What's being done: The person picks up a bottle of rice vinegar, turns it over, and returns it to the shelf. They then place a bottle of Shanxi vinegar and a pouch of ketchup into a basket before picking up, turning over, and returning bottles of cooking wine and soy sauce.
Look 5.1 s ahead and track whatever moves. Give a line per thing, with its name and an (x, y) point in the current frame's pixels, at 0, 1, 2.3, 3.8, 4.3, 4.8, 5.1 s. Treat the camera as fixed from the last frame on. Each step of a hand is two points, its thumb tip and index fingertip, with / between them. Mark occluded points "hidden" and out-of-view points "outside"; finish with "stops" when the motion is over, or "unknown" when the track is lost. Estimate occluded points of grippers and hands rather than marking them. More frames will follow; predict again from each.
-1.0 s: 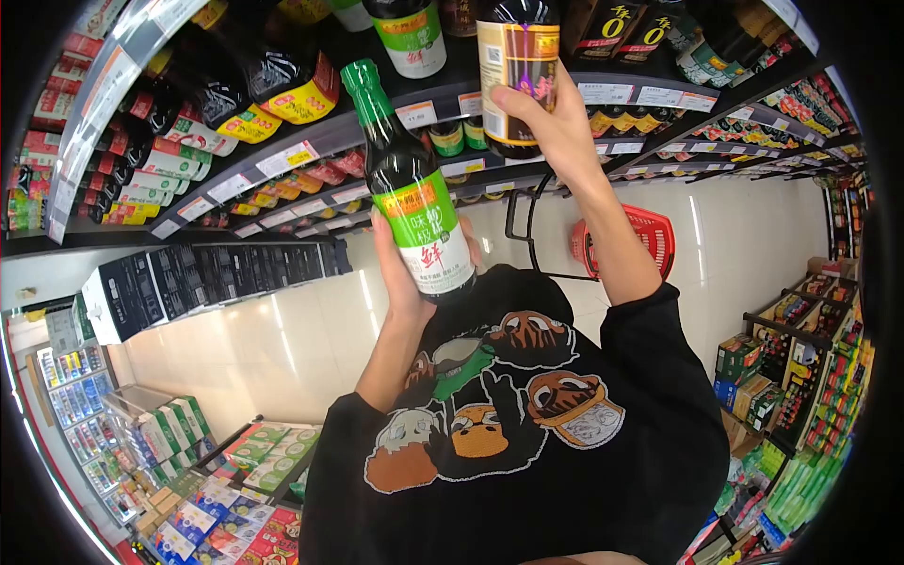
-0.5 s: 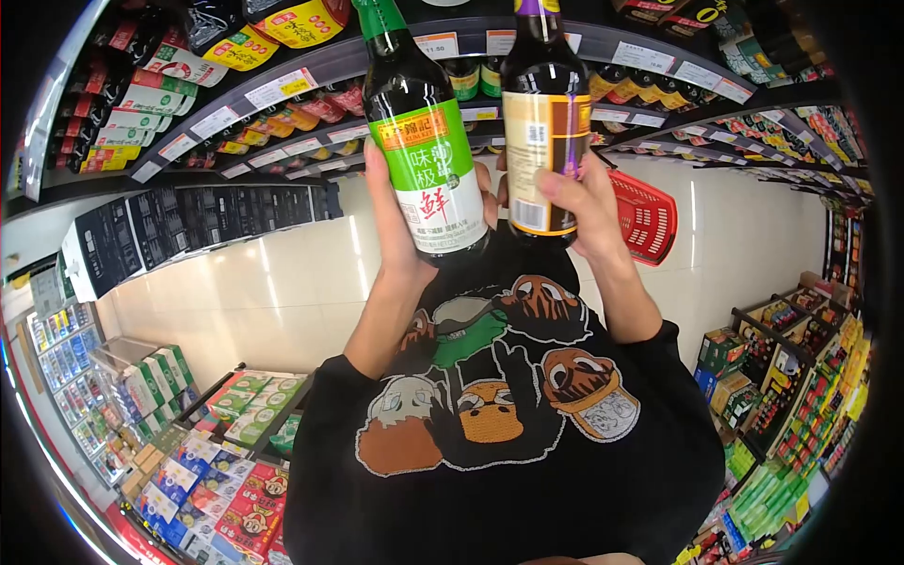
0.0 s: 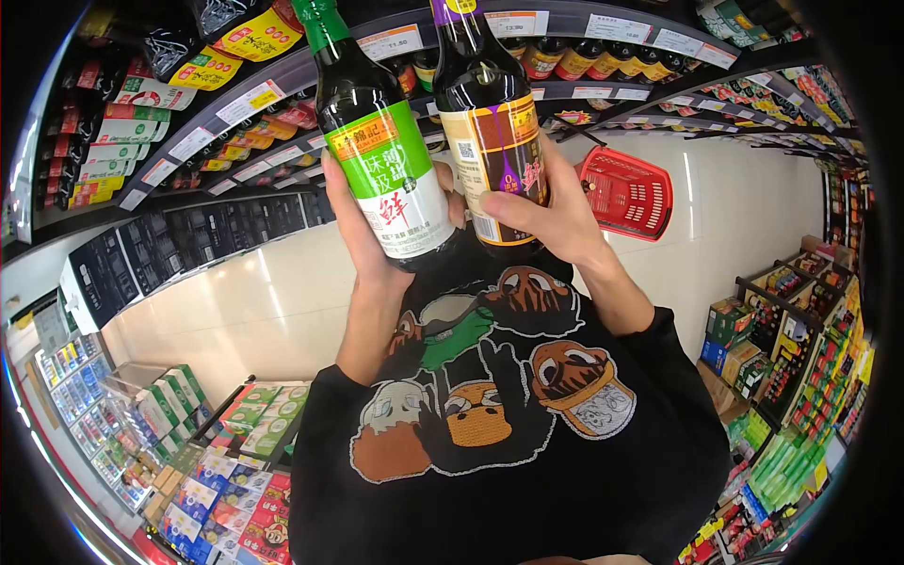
green-label soy sauce bottle: (376, 145) (363, 147) (386, 140) (417, 126) (417, 126) (416, 124) (399, 119)
brown-label soy sauce bottle: (490, 124) (485, 126) (499, 122) (539, 108) (536, 110) (539, 103) (539, 33)
left hand: (317, 160)/(416, 121) (303, 164)/(400, 119) (333, 177)/(431, 150) (371, 126)/(455, 128) (356, 136)/(450, 127) (369, 133)/(451, 123) (356, 145)/(447, 140)
right hand: (483, 202)/(485, 133) (467, 185)/(477, 125) (479, 192)/(493, 121) (579, 116)/(515, 124) (558, 128)/(524, 109) (534, 146)/(523, 106) (523, 71)/(523, 32)

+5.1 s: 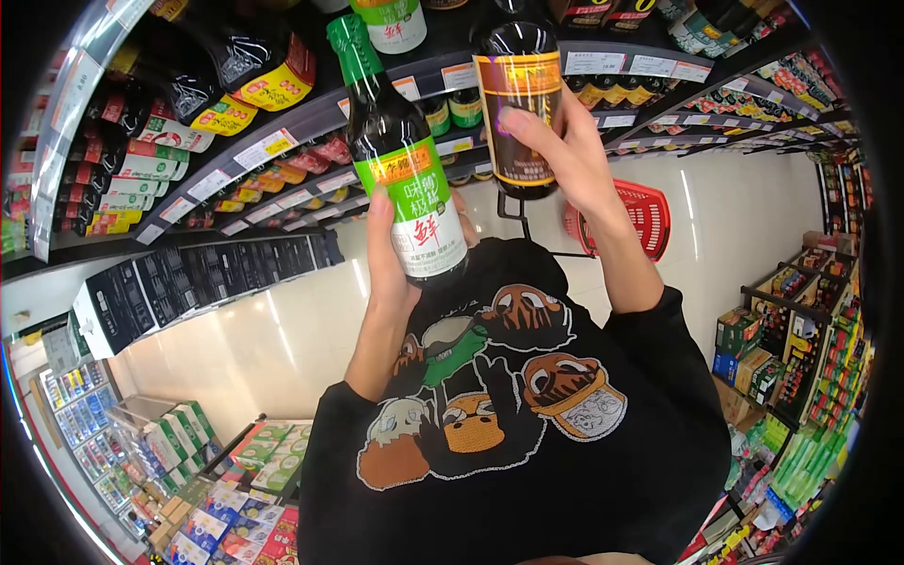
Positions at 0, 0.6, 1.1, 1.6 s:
brown-label soy sauce bottle: (518, 82) outside outside outside
left hand: (367, 191)/(445, 184) (354, 202)/(420, 184) (359, 204)/(433, 192) (360, 202)/(432, 189)
right hand: (505, 119)/(505, 81) (456, 38)/outside outside outside

